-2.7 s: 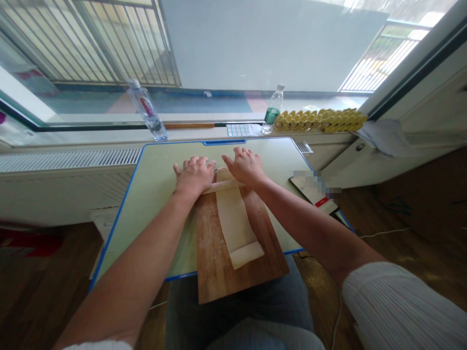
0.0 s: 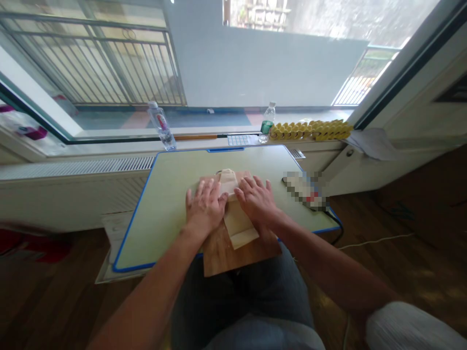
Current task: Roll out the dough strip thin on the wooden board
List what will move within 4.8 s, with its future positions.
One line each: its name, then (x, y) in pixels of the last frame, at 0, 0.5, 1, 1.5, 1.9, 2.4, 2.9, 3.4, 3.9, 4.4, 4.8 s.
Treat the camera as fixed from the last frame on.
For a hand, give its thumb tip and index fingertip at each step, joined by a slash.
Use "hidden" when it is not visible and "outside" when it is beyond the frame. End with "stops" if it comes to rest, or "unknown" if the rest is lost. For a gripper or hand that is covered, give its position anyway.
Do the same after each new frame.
wooden rolling pin: (231, 197) (238, 221) (237, 227) (237, 226) (238, 225) (233, 213) (238, 225) (231, 207) (234, 218) (229, 201) (232, 209)
left hand: (225, 193)/(220, 183) (226, 233)/(227, 220) (225, 222)/(226, 214) (223, 216)/(224, 199) (227, 220)/(226, 204) (225, 200)/(222, 187) (230, 219)/(228, 203) (223, 191)/(221, 181) (227, 211)/(221, 195) (220, 182)/(217, 178) (223, 200)/(219, 189)
right hand: (236, 189)/(239, 180) (256, 225)/(249, 215) (252, 208)/(246, 195) (248, 204)/(243, 189) (250, 206)/(244, 193) (242, 192)/(242, 178) (248, 209)/(246, 194) (236, 186)/(239, 173) (244, 199)/(245, 185) (236, 180)/(239, 171) (241, 193)/(242, 182)

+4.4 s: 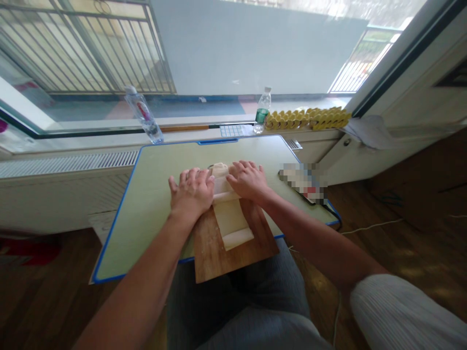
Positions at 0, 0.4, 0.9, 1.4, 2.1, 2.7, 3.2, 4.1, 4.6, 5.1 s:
wooden rolling pin: (223, 197) (226, 206) (221, 196) (222, 197) (219, 189) (220, 190) (221, 193) (219, 178) (221, 192) (219, 178)
left hand: (212, 178)/(209, 173) (216, 198)/(211, 185) (210, 184)/(205, 174) (211, 185)/(206, 175) (209, 170)/(206, 164) (211, 176)/(206, 170) (215, 194)/(209, 181) (213, 166)/(210, 162) (220, 196)/(213, 180) (212, 167)/(207, 161)
right hand: (230, 175)/(232, 165) (235, 189)/(236, 177) (228, 175)/(231, 168) (228, 179)/(235, 165) (222, 168)/(231, 156) (226, 174)/(232, 164) (229, 180)/(233, 169) (221, 158)/(227, 155) (228, 183)/(233, 172) (217, 160)/(226, 155)

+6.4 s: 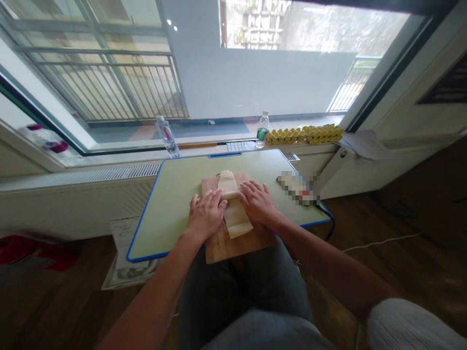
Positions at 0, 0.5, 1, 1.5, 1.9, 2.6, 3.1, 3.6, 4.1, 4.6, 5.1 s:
wooden rolling pin: (231, 195) (232, 212) (231, 218) (229, 208) (231, 213) (232, 215) (225, 200) (230, 212) (223, 198) (228, 208) (224, 197)
left hand: (224, 202)/(222, 191) (217, 219)/(219, 211) (219, 214)/(217, 204) (217, 198)/(214, 189) (219, 208)/(216, 197) (219, 211)/(215, 198) (215, 186)/(212, 179) (220, 209)/(216, 198) (214, 184)/(210, 177) (221, 201)/(217, 192) (216, 183)/(213, 181)
right hand: (239, 194)/(239, 186) (248, 197)/(246, 203) (243, 202)/(239, 193) (239, 190)/(238, 179) (241, 197)/(239, 185) (241, 201)/(240, 187) (232, 180)/(234, 170) (238, 199)/(240, 185) (227, 175)/(232, 169) (234, 192)/(237, 180) (227, 178)/(232, 172)

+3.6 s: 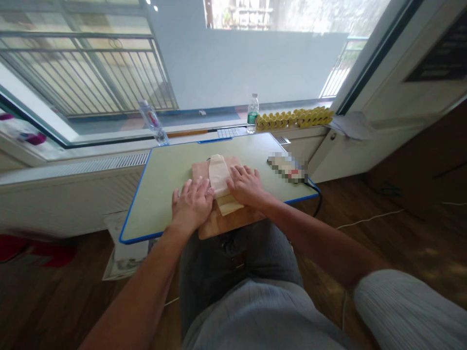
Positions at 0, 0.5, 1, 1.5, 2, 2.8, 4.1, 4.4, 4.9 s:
wooden rolling pin: (221, 193) (215, 181) (220, 189) (215, 179) (214, 176) (213, 175) (212, 170) (212, 171) (211, 161)
left hand: (211, 189)/(207, 180) (204, 166)/(200, 161) (211, 182)/(208, 174) (206, 165)/(204, 164) (205, 162)/(204, 164) (206, 161)/(202, 160) (208, 159)/(205, 156) (205, 161)/(200, 158) (200, 154)/(196, 149)
right hand: (228, 179)/(230, 167) (217, 158)/(223, 152) (225, 173)/(227, 162) (217, 160)/(222, 155) (216, 153)/(221, 153) (215, 157)/(220, 155) (214, 156)/(218, 151) (212, 175)/(210, 163) (219, 165)/(220, 161)

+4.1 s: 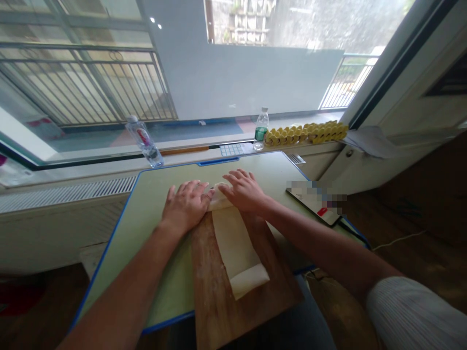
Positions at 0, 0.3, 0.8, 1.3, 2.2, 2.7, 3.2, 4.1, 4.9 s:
wooden rolling pin: (217, 203) (216, 206) (216, 194) (231, 174) (233, 167) (243, 154) (235, 169) (223, 190) (223, 192)
pale dough strip: (234, 242) (234, 242) (234, 242) (234, 242) (234, 234) (236, 228) (233, 224) (235, 246) (235, 239)
left hand: (212, 191)/(207, 184) (208, 194)/(201, 187) (201, 187)/(196, 178) (210, 190)/(206, 189) (228, 183)/(216, 171) (240, 222)/(234, 216) (243, 237)/(237, 229) (241, 266)/(220, 245) (250, 281)/(258, 260)
right hand: (219, 187)/(223, 177) (217, 213)/(213, 195) (225, 199)/(227, 192) (234, 185)/(238, 186) (228, 184)/(230, 182) (230, 177)/(240, 173) unknown

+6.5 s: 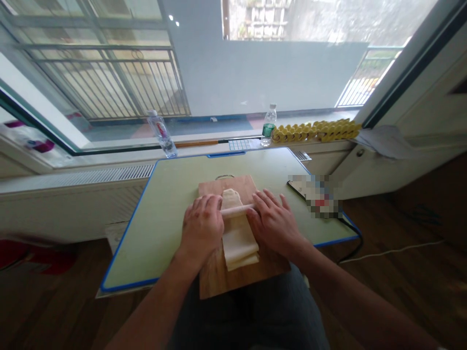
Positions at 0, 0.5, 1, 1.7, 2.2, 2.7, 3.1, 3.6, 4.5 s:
wooden rolling pin: (235, 212) (233, 207) (231, 203) (233, 215) (232, 213) (232, 205) (230, 197) (231, 197) (235, 208)
left hand: (214, 207)/(220, 199) (217, 197)/(217, 187) (219, 193)/(217, 181) (221, 204)/(220, 190) (221, 202)/(220, 190) (221, 195)/(219, 183) (220, 184)/(217, 173) (221, 179)/(218, 171) (229, 196)/(224, 184)
right hand: (250, 206)/(249, 197) (248, 193)/(247, 181) (240, 187)/(243, 176) (242, 198)/(245, 185) (242, 196)/(244, 184) (242, 191)/(241, 179) (241, 185)/(241, 172) (243, 185)/(242, 171) (242, 196)/(240, 182)

